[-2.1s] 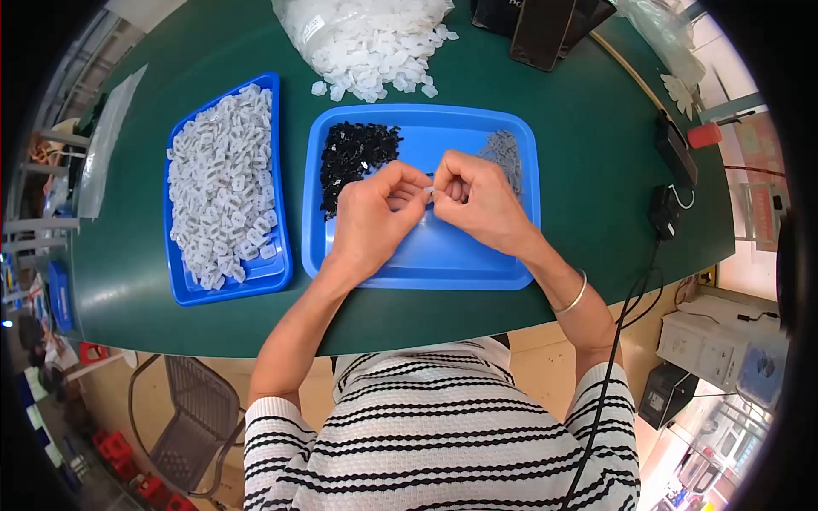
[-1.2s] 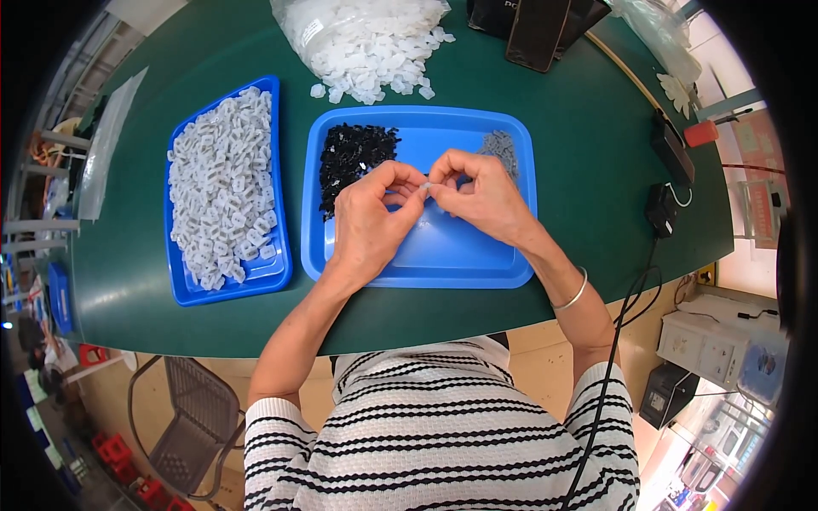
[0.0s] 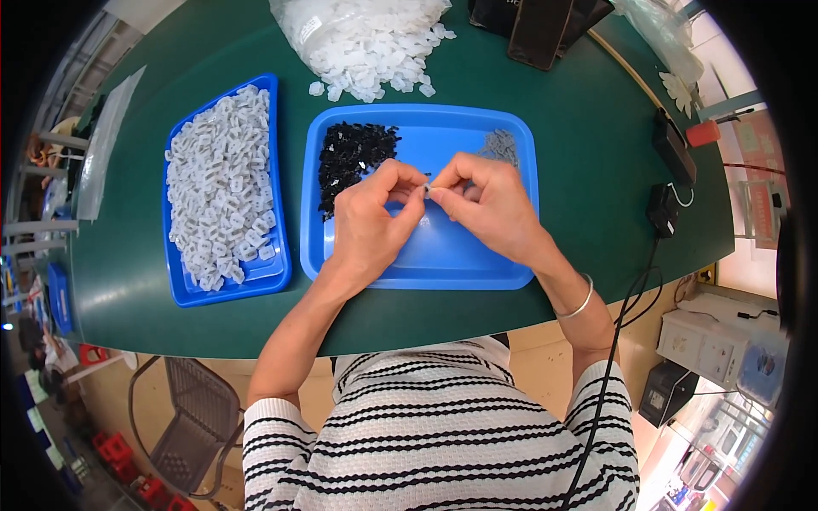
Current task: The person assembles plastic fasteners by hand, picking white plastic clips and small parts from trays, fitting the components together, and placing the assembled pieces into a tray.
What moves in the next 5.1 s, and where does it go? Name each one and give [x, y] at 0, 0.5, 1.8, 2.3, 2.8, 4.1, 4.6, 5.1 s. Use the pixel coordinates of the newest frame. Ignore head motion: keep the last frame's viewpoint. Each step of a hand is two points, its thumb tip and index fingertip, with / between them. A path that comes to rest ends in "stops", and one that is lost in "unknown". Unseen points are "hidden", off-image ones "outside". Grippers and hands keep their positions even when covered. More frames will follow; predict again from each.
white plastic clip: [426, 190] [427, 190] [400, 183] [402, 186] [409, 196] [411, 183] stops
left hand: [421, 195]/[419, 186] [424, 195]/[419, 187] [397, 185]/[400, 174] [399, 185]/[401, 177] [402, 197]/[406, 189] [409, 186]/[410, 179] stops
right hand: [439, 195]/[442, 193] [439, 189]/[440, 192] [464, 181]/[465, 174] [465, 94]/[466, 91] [465, 184]/[464, 178] [423, 183]/[421, 175] [418, 180]/[417, 178] [417, 186]/[422, 188]

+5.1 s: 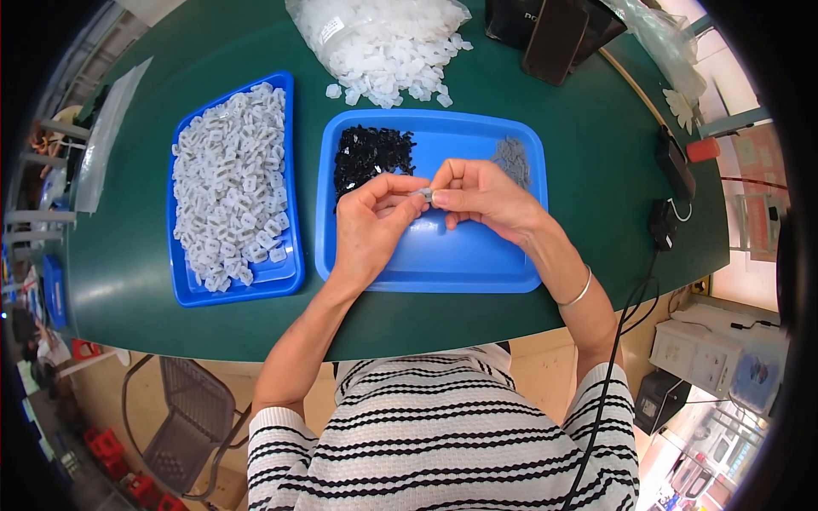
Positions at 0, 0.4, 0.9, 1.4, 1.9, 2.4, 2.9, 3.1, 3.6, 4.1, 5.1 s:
white plastic clip: [426, 195] [427, 207] [190, 172] hidden hidden hidden hidden hidden hidden hidden hidden
white plastic clip: [334, 91] [334, 91] [334, 91] [334, 91] [334, 88] [324, 91] [430, 148] [440, 147] [447, 150] [447, 155] [453, 168]
small black plastic insert: [446, 183] [446, 183] [446, 183] hidden hidden hidden [443, 157] [444, 153] hidden hidden [452, 168]
left hand: [421, 199]/[424, 188] [420, 207]/[427, 196] [197, 166]/[197, 156] [317, 91]/[313, 87] [331, 91]/[324, 90] [314, 90]/[314, 84] [419, 150]/[422, 140] [427, 149]/[427, 142] [442, 160]/[438, 152] [445, 161]/[438, 152] [443, 171]/[440, 161]
right hand: [435, 196]/[439, 198] [431, 207]/[438, 208] [460, 162]/[459, 155] [450, 197]/[443, 189] [449, 192]/[443, 186] [450, 187]/[437, 183] [446, 163]/[444, 162] [451, 156]/[446, 159] [453, 154]/[460, 154] [452, 162]/[446, 148] [468, 162]/[467, 143]

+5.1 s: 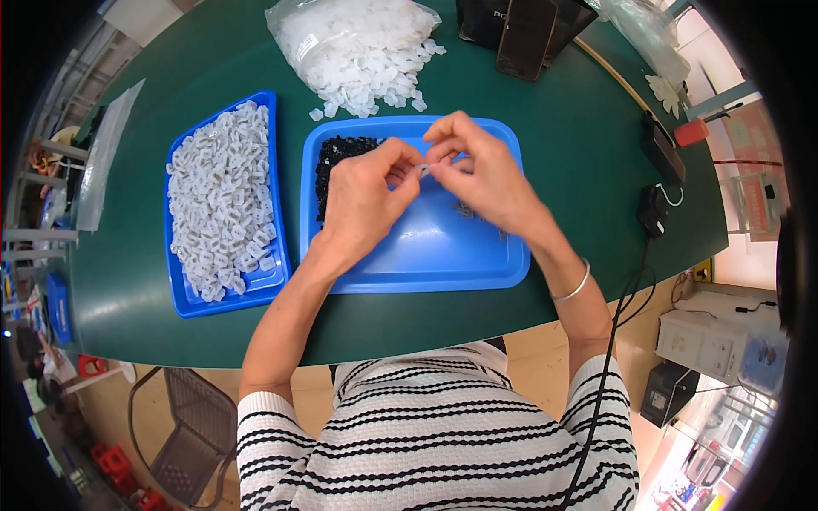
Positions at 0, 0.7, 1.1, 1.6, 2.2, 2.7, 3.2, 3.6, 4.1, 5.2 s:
white plastic clip: [422, 170] [411, 168] [408, 186] [410, 184] [410, 181] [416, 184] [380, 165] hidden hidden hidden
white plastic clip: [316, 114] [316, 114] [316, 114] [316, 114] [316, 114] [316, 114] [316, 114] [316, 114] [317, 116] [370, 173]
small black plastic insert: [423, 170] [411, 165] [408, 184] [409, 183] [410, 180] hidden hidden hidden hidden hidden
left hand: [415, 174]/[412, 164] [405, 170]/[410, 164] [407, 186]/[410, 181] [406, 185]/[412, 179] [404, 189]/[407, 178] [409, 188]/[411, 175] [372, 169]/[376, 158] [204, 189]/[205, 181] [312, 113]/[311, 107] [362, 166]/[363, 167]
right hand: [438, 163]/[436, 145] [469, 205]/[461, 197] [451, 190]/[451, 185] [430, 180]/[422, 181] [420, 180]/[428, 185] [423, 179]/[429, 185] [420, 177]/[422, 181] [450, 164]/[447, 159] [402, 172]/[403, 170] [437, 171]/[438, 170]

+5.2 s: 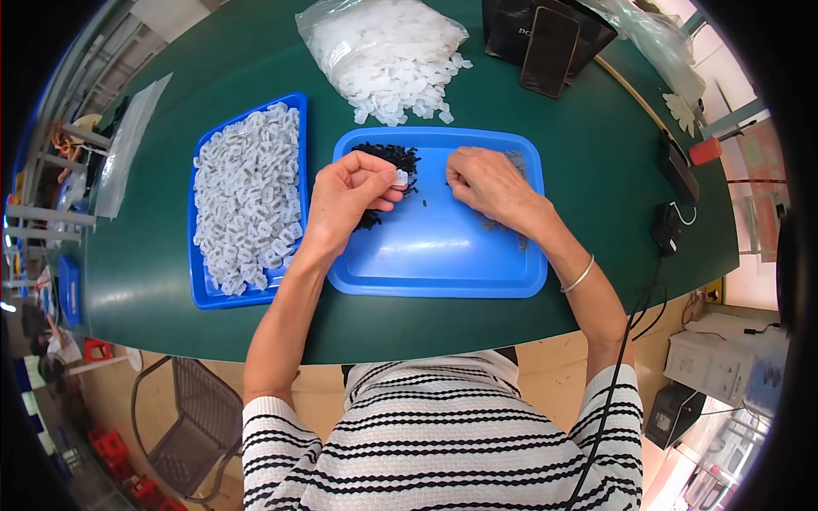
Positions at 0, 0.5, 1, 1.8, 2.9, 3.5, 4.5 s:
white plastic clip: [400, 179] [414, 181] [426, 186] [436, 176] [441, 188] [429, 196] [431, 195]
small black plastic insert: hidden hidden [447, 187] hidden [441, 189] [428, 194] [432, 194]
left hand: [391, 172]/[392, 172] [407, 181]/[411, 173] [419, 187]/[422, 180] [430, 185]/[428, 179] [437, 192]/[433, 178] [427, 199]/[427, 195] [426, 198]/[428, 188]
right hand: [462, 181]/[463, 180] [458, 193]/[458, 188] [453, 185]/[449, 182] [443, 184]/[448, 185] [446, 194]/[446, 190] [494, 220]/[489, 211] [445, 190]/[446, 184]

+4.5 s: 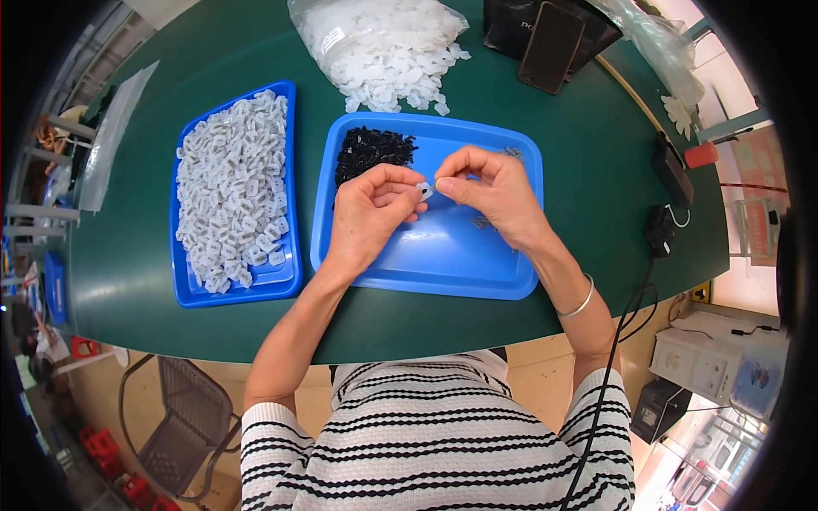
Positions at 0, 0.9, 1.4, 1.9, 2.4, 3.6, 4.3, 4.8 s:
white plastic clip: [424, 190] [429, 199] [212, 170] hidden hidden hidden hidden hidden
white plastic clip: hidden [353, 105] [353, 105] [353, 105] [343, 103] [425, 186] [429, 196] [428, 188]
small black plastic insert: [417, 195] [417, 195] [417, 195] [426, 185] [434, 176] [433, 189] stops
left hand: [419, 193]/[420, 183] [422, 204]/[426, 192] [233, 144]/[235, 137] [297, 113]/[296, 109] [335, 101]/[326, 102] [419, 191]/[419, 177] [422, 201]/[423, 188] [423, 196]/[422, 189]
right hand: [440, 186]/[440, 180] [434, 204]/[441, 203] [435, 181]/[430, 173] [432, 194]/[433, 191] [444, 185]/[441, 179] [445, 191]/[442, 185] [444, 196]/[445, 190] [433, 195]/[434, 170]

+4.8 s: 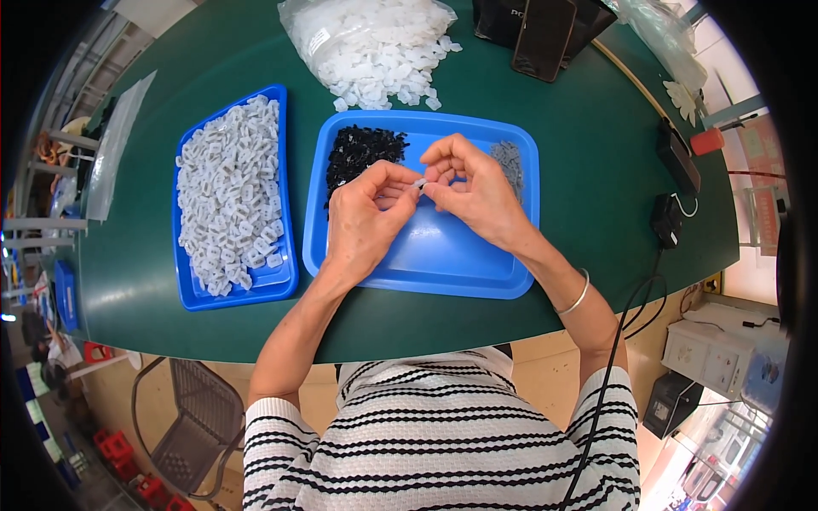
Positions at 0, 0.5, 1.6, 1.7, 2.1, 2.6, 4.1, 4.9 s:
left hand: [416, 193]/[415, 185] [408, 191]/[408, 184] [419, 193]/[422, 184] [417, 193]/[422, 182] [414, 189]/[419, 179] [416, 189]/[420, 181] [422, 193]/[428, 183] [197, 141]/[197, 132]
right hand: [426, 191]/[426, 165] [462, 160]/[455, 150] [454, 169]/[447, 163] [453, 169]/[441, 161] [448, 179]/[439, 177] [441, 190]/[441, 184] [441, 197]/[436, 173] [478, 156]/[474, 151]

